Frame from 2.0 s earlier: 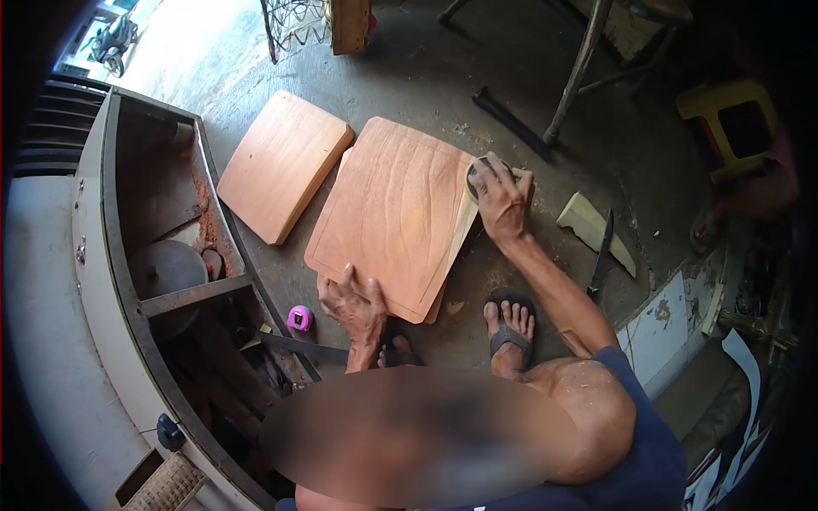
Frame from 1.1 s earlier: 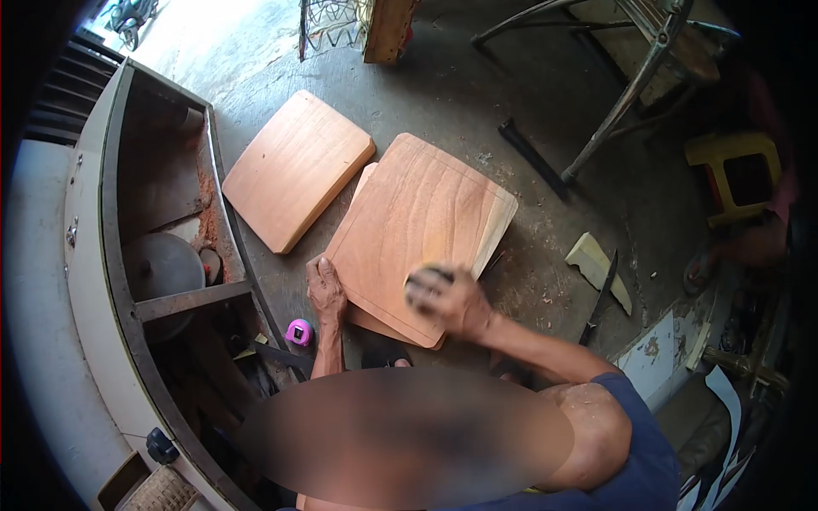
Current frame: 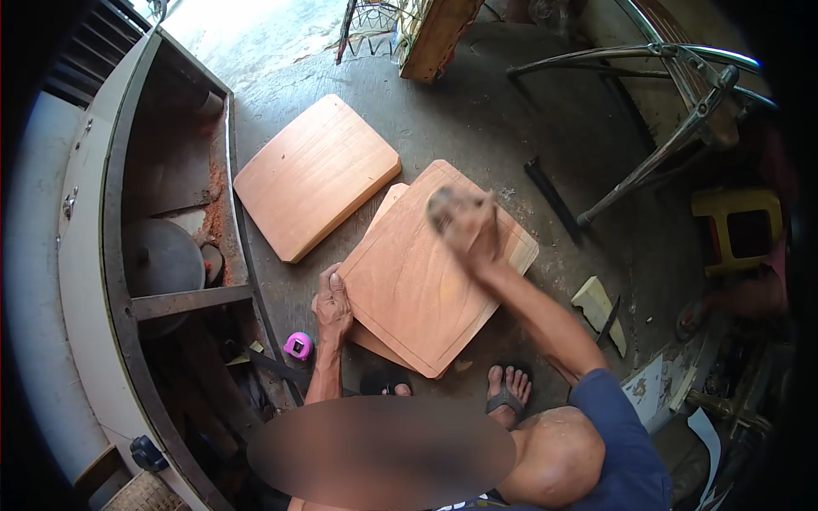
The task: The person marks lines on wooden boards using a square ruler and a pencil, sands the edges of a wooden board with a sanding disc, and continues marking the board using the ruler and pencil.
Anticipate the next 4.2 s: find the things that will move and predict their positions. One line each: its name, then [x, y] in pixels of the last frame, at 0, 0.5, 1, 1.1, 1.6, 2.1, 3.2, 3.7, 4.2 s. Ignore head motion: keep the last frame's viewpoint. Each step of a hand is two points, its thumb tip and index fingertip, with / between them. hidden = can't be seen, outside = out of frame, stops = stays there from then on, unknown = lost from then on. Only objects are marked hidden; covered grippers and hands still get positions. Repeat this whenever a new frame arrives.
wooden board with marked border lines: [435, 268] [435, 268] [432, 271] [426, 272] [447, 304] [511, 326] [548, 340] [559, 343] [564, 343]
round black and yellow sanding disc: [450, 210] [395, 231] [391, 231] [456, 179] [575, 178] [532, 274] [593, 286] [537, 340] [645, 278]
left hand: [337, 275]/[338, 266] [328, 276]/[335, 272] [332, 279]/[340, 270] [340, 280]/[341, 272] [400, 317]/[318, 279] [476, 351]/[421, 349] [497, 388]/[445, 393] [501, 393]/[467, 394] [497, 396]/[505, 387]
right hand: [430, 233]/[429, 225] [382, 237]/[386, 227] [384, 235]/[384, 224] [447, 175]/[450, 169] [585, 170]/[568, 152] [525, 279]/[524, 253] [588, 298]/[596, 273] [627, 283]/[628, 264] [630, 282]/[632, 267]

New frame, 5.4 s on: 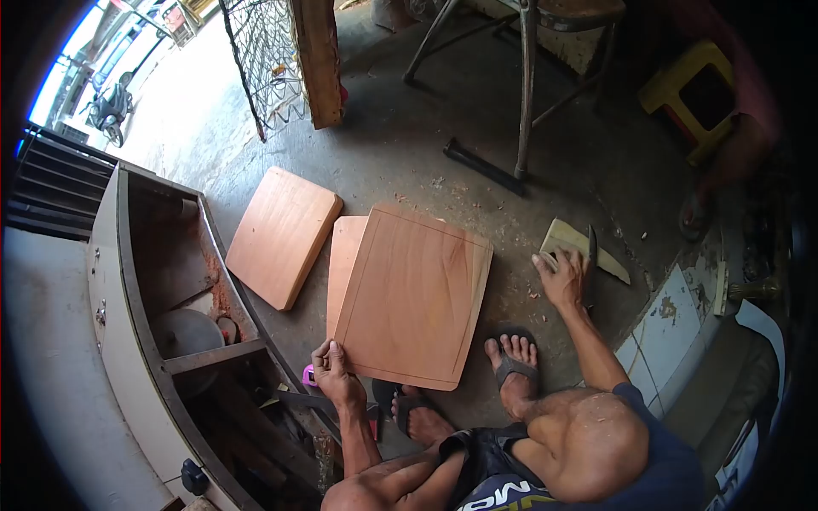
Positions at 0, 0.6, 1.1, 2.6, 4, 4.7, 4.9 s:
wooden board with marked border lines: [412, 296] [401, 303] [384, 293] [381, 298] stops
round black and yellow sanding disc: [550, 264] [520, 268] stops
metal square ruler with red handle: [311, 404] [311, 404] [315, 402] [409, 283] [415, 282] stops
dark pencil: hidden hidden hidden [479, 312] [465, 344] stops
left hand: [331, 343]/[331, 340] [351, 365]/[353, 362] [345, 400]/[328, 389] [442, 348]/[428, 327] [430, 311]/[413, 273] [431, 312]/[412, 273] unknown
right hand: [534, 259]/[548, 247] [448, 290]/[460, 276] [479, 277]/[469, 264] [467, 320]/[473, 313] [466, 341]/[445, 326] stops

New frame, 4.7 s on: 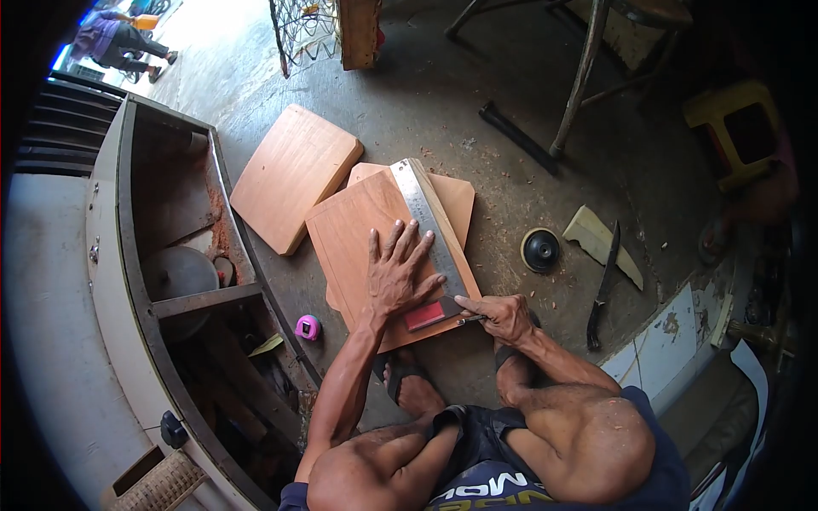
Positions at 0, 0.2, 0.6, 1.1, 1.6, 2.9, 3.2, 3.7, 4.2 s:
dark pencil: [474, 318] [474, 318] [475, 318] [485, 213] [438, 173] [433, 184] [473, 275] [474, 267] [436, 195]
right hand: [480, 313]/[459, 296] [479, 313]/[458, 296] [480, 313]/[459, 296] [461, 213]/[462, 223] [419, 169]/[420, 163] [425, 190]/[430, 192] [458, 266]/[460, 264] [458, 260]/[460, 258] [429, 196]/[435, 201]

